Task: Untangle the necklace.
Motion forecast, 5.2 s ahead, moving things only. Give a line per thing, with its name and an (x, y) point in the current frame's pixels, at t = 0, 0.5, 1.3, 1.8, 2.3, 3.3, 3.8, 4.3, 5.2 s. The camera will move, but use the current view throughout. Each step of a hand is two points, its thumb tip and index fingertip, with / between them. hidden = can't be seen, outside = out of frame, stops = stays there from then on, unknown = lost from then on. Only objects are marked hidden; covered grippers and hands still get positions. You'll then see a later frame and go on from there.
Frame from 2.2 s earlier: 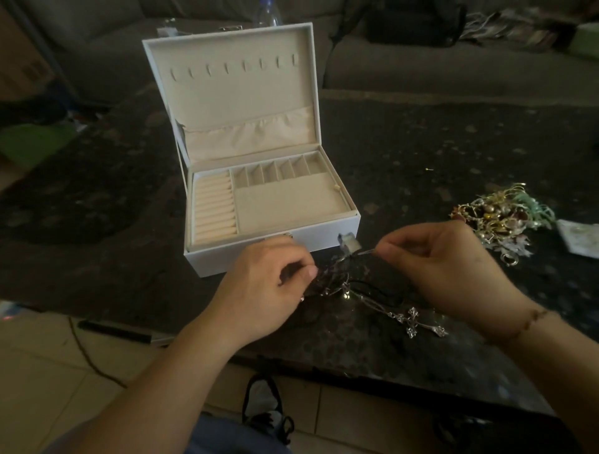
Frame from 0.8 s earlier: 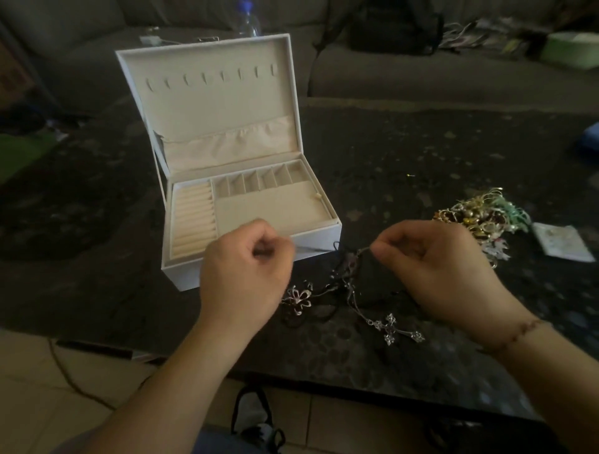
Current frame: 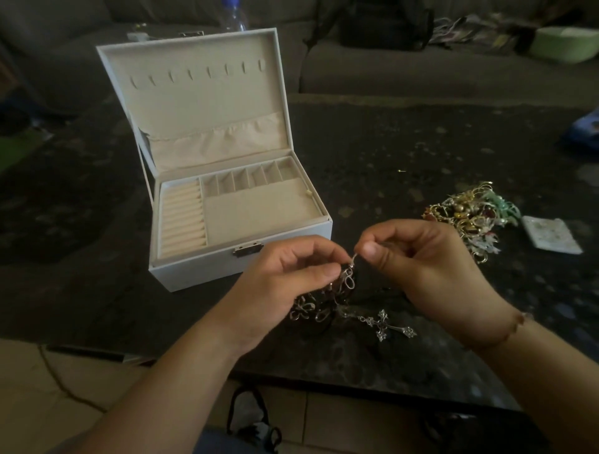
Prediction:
left hand: (346, 271)/(358, 266) (337, 242)/(341, 250) (348, 260)/(353, 255) (331, 254)/(342, 264) (337, 248)/(344, 261) (319, 230)/(330, 240) (334, 233)/(337, 234) (327, 230)/(335, 235) (338, 240)/(345, 242)
right hand: (361, 249)/(355, 256) (347, 260)/(336, 256) (370, 247)/(354, 252) (368, 254)/(357, 267) (390, 222)/(375, 257) (349, 267)/(350, 266) (353, 268)/(342, 262) (346, 271)/(347, 256) (385, 240)/(383, 234)

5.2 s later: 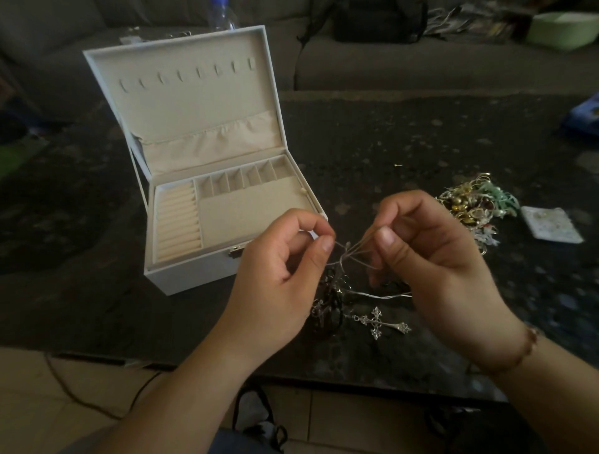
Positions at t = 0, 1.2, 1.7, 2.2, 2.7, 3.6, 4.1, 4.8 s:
tangled bunch of silver and black necklaces: (335, 300) (343, 298) (338, 302) (341, 307) (344, 305) (339, 305) (340, 306) (353, 300)
left hand: (331, 238)/(337, 240) (335, 238)/(341, 243) (326, 227)/(332, 236) (324, 229)/(328, 236) (316, 228)/(321, 234) (313, 224)/(321, 231) (315, 231)/(321, 236) (296, 225)/(304, 232)
right hand: (377, 236)/(375, 230) (343, 267)/(342, 265) (362, 240)/(360, 232) (345, 252)/(339, 262) (368, 235)/(365, 256) (336, 251)/(342, 261) (341, 254)/(340, 258) unknown

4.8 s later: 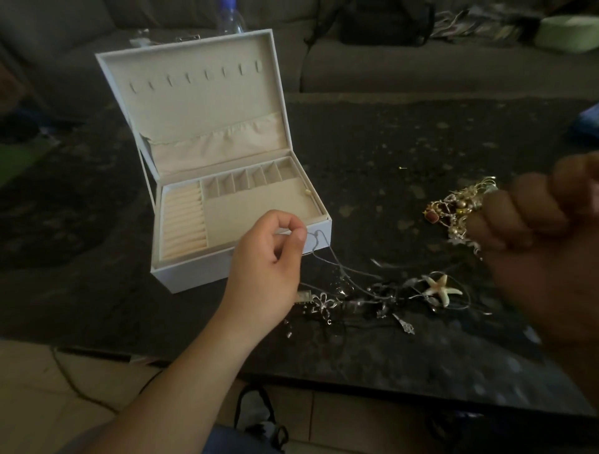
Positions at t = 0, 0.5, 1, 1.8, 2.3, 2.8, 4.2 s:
tangled bunch of silver and black necklaces: (356, 301) (368, 305) (363, 301) (371, 300) (375, 301) (376, 298) (365, 292)
starfish pendant necklace: (439, 289) (441, 289) (443, 288) (358, 208) (275, 192) (299, 364) (388, 260)
left hand: (300, 226)/(308, 233) (320, 223)/(328, 229) (279, 206)/(288, 209) (335, 77)/(354, 78) outside/(174, 8) (383, 201)/(369, 236) (356, 261)/(369, 278)

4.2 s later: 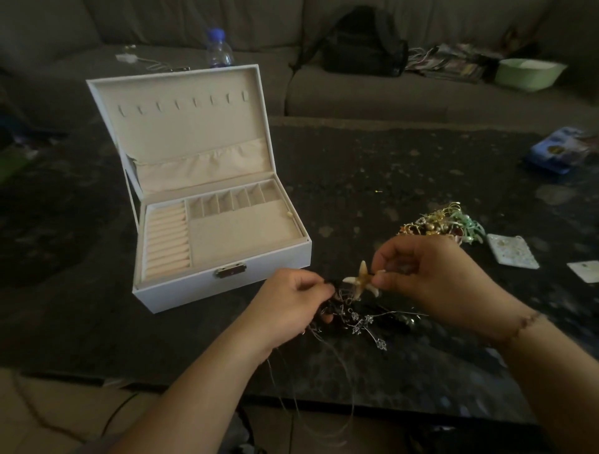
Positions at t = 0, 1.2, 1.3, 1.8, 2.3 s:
tangled bunch of silver and black necklaces: (342, 311) (342, 316) (343, 317) (331, 293) (323, 290)
starfish pendant necklace: (362, 281) (373, 289) (368, 299) (354, 299) (359, 271)
left hand: (333, 281)/(345, 297) (332, 282)/(340, 299) (335, 285)/(345, 301) (326, 266)/(333, 277) (318, 262)/(321, 268)
right hand: (368, 281)/(370, 273) (390, 278)/(377, 280) (390, 279)/(381, 279) (372, 301)/(350, 271) (367, 277)/(355, 275)

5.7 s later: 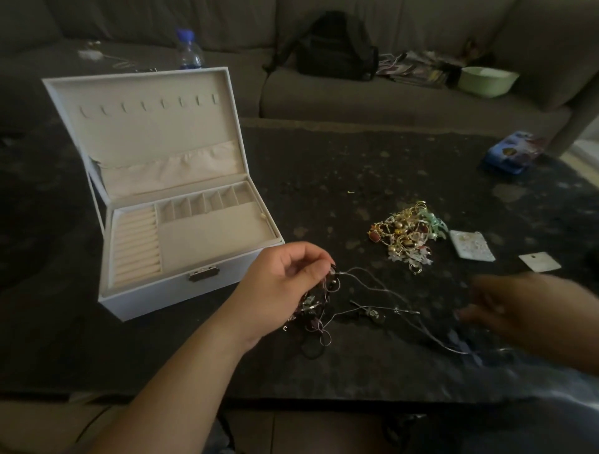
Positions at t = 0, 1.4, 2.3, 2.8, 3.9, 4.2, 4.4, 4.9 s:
tangled bunch of silver and black necklaces: hidden (320, 293) (318, 291) (330, 306) (332, 304) (335, 306) (335, 309) (323, 304)

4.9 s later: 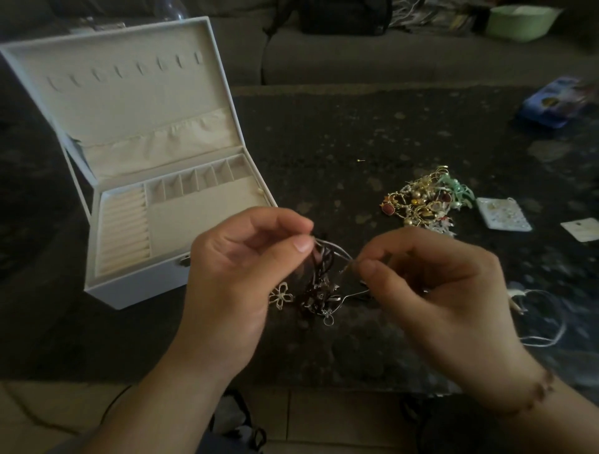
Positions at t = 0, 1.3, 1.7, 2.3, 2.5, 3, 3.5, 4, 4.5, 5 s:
tangled bunch of silver and black necklaces: (321, 292) (319, 317) (315, 308) (305, 300) (309, 300) (333, 309) (322, 309) (317, 304) (306, 304) (323, 305)
left hand: (307, 246)/(319, 229) (340, 278)/(351, 283) (316, 264)/(321, 246) (226, 194)/(226, 174) (216, 198)/(221, 186) (333, 291)/(355, 284) (327, 283)/(335, 287) (309, 252)/(319, 259) (252, 209)/(271, 214) (326, 302)/(325, 281)
right hand: (363, 264)/(356, 266) (346, 296)/(346, 271) (349, 295)/(345, 277) (342, 313)/(323, 316) (358, 304)/(341, 310) (379, 275)/(370, 270) (340, 311)/(337, 304) (337, 311)/(336, 308) (335, 310)/(329, 312) (337, 291)/(333, 291)

